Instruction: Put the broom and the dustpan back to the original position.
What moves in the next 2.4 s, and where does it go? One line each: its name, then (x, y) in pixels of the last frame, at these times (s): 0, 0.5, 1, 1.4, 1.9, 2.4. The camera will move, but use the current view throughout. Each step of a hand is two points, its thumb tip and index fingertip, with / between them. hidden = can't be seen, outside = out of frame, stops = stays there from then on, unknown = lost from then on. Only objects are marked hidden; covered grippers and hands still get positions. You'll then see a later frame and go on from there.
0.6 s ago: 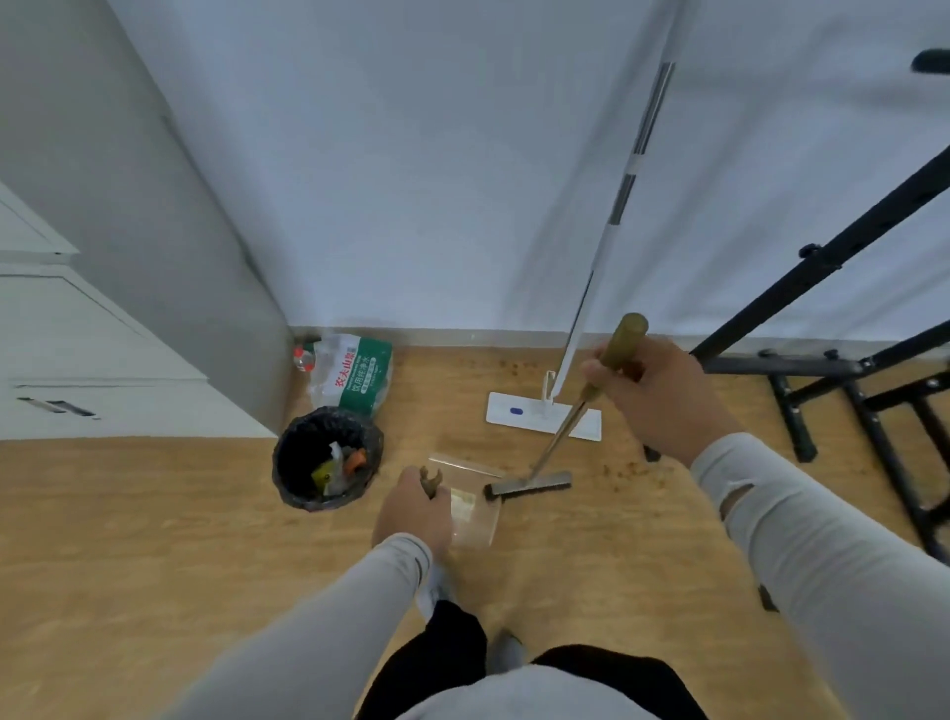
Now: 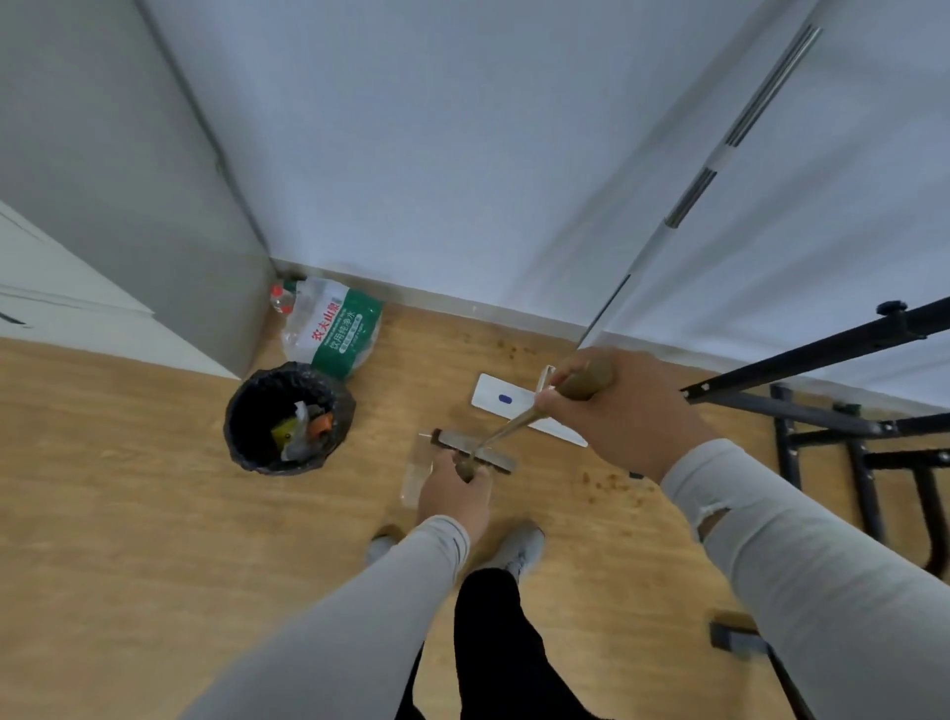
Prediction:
broom with olive-brown handle: (512, 426) (517, 418) (521, 443) (514, 445) (501, 444) (504, 452)
clear long-handled dustpan: (423, 471) (453, 464) (449, 461) stops
left hand: (477, 467)/(455, 452) (516, 478)/(475, 450) (511, 479)/(495, 452) (511, 478)/(488, 446) (512, 492)/(493, 448) (513, 486)/(507, 472)
right hand: (542, 388)/(550, 397) (537, 389)/(551, 399) (537, 454)/(551, 463) (538, 443)/(546, 446) (521, 441)/(529, 450) (518, 453)/(532, 460)

